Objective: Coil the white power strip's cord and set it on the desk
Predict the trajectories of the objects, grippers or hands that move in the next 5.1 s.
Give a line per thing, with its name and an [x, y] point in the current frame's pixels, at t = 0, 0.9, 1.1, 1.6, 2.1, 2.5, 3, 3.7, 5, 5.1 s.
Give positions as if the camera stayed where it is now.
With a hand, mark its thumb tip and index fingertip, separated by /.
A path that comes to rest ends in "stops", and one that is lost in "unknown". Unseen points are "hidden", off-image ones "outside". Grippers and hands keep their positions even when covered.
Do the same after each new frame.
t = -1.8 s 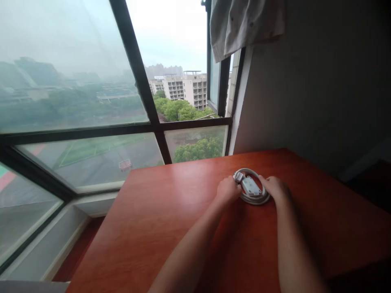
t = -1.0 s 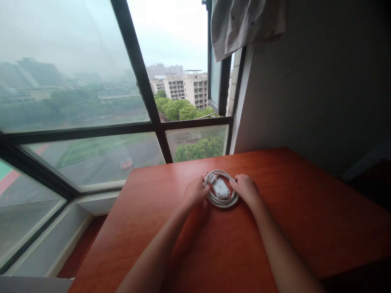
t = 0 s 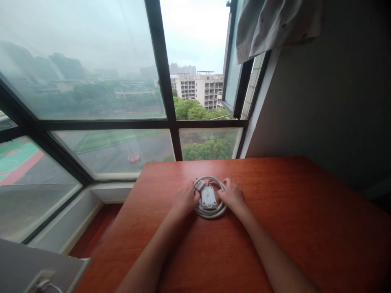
white power strip with cord: [209, 197] [206, 195] [206, 195] [206, 196] [211, 200] [212, 187] [207, 181] [211, 186] [208, 190] [208, 190]
left hand: [195, 191]/[195, 190] [199, 191]/[199, 185] [199, 191]/[199, 184] [202, 183]/[199, 186] [208, 187]/[206, 188] [205, 183]/[202, 186] [183, 170]/[184, 175] [188, 174]/[195, 178] stops
right hand: [221, 191]/[223, 185] [217, 186]/[217, 178] [217, 185]/[217, 177] [217, 185]/[217, 177] [223, 177]/[222, 187] [233, 171]/[228, 174] [238, 172]/[236, 173] [232, 183]/[228, 181] [229, 183]/[226, 181] [229, 183]/[225, 181]

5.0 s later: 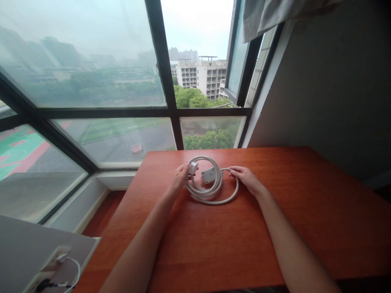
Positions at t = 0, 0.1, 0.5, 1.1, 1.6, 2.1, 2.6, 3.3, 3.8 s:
left hand: [191, 164]/[196, 168] [191, 164]/[194, 169] [190, 165]/[189, 166] [192, 169]/[190, 163] [196, 179]/[198, 168] [207, 181]/[208, 168] [201, 173]/[198, 162] [205, 175]/[198, 163] [209, 174]/[203, 165]

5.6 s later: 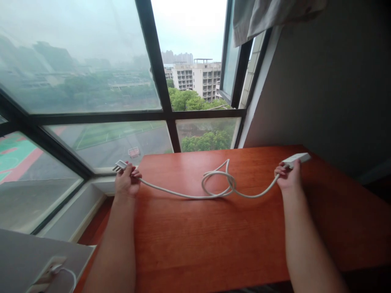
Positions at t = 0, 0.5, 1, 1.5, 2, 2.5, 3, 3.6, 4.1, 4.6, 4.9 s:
white power strip with cord: [220, 182] [213, 184] [211, 184] [211, 184] [214, 182] [215, 181] [215, 180] [213, 182] [205, 175] [207, 175] [206, 180]
left hand: [134, 162]/[129, 164] [176, 167]/[174, 161] [187, 173]/[186, 164] [182, 168]/[182, 164] [184, 164]/[191, 160] [202, 166]/[201, 173] [199, 176]/[203, 166] [202, 181]/[199, 166] [178, 164]/[184, 160] [178, 160]/[188, 162] [194, 164]/[202, 167]

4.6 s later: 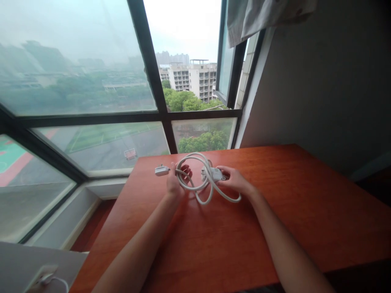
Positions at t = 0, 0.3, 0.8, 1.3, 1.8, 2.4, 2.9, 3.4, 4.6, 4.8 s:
white power strip with cord: [203, 177] [203, 181] [207, 182] [204, 184] [206, 189] [204, 187] [205, 190] [212, 189] [223, 179] [221, 179]
left hand: [174, 162]/[184, 164] [190, 165]/[199, 168] [194, 168]/[196, 174] [192, 172]/[192, 178] [194, 167]/[200, 172] [191, 166]/[195, 170] [192, 167]/[192, 175] [192, 168]/[194, 174] [199, 168]/[203, 167] [197, 168]/[199, 163]
right hand: [217, 184]/[214, 170] [204, 191]/[201, 174] [217, 175]/[209, 172] [220, 170]/[206, 171] [210, 185]/[205, 178] [214, 174]/[219, 175] [185, 187]/[187, 176] unknown

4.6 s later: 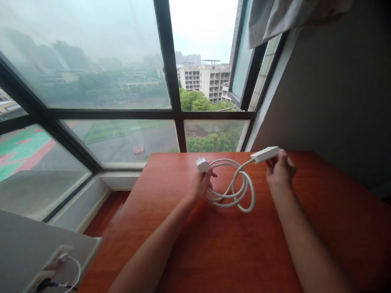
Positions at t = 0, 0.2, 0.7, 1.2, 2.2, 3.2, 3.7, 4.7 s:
white power strip with cord: [234, 181] [232, 181] [235, 181] [225, 182] [228, 199] [214, 181] [204, 178] [219, 178]
left hand: [211, 168]/[214, 167] [209, 167]/[210, 163] [213, 179]/[212, 181] [201, 166]/[201, 177] [201, 166]/[203, 180] [165, 152]/[168, 165] [179, 151]/[182, 168] [197, 161]/[196, 160]
right hand: [281, 148]/[277, 149] [281, 156]/[277, 159] [276, 160]/[273, 164] [264, 164]/[262, 165] [239, 185]/[238, 187] [253, 166]/[253, 168] [202, 193]/[201, 184] [226, 172]/[225, 177]

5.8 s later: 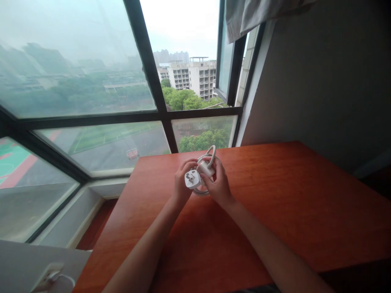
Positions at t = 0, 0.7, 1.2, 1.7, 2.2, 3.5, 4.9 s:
white power strip with cord: [202, 172] [196, 170] [195, 181] [208, 175] [206, 177] [203, 176] [211, 176]
left hand: [198, 173]/[199, 168] [183, 161]/[186, 162] [184, 170]/[191, 163] [207, 184]/[213, 172] [195, 183]/[199, 181] unknown
right hand: [204, 172]/[207, 158] [192, 192]/[186, 174] [208, 177]/[201, 172] [208, 173]/[206, 174] [220, 167]/[221, 169] [206, 184]/[209, 166] unknown

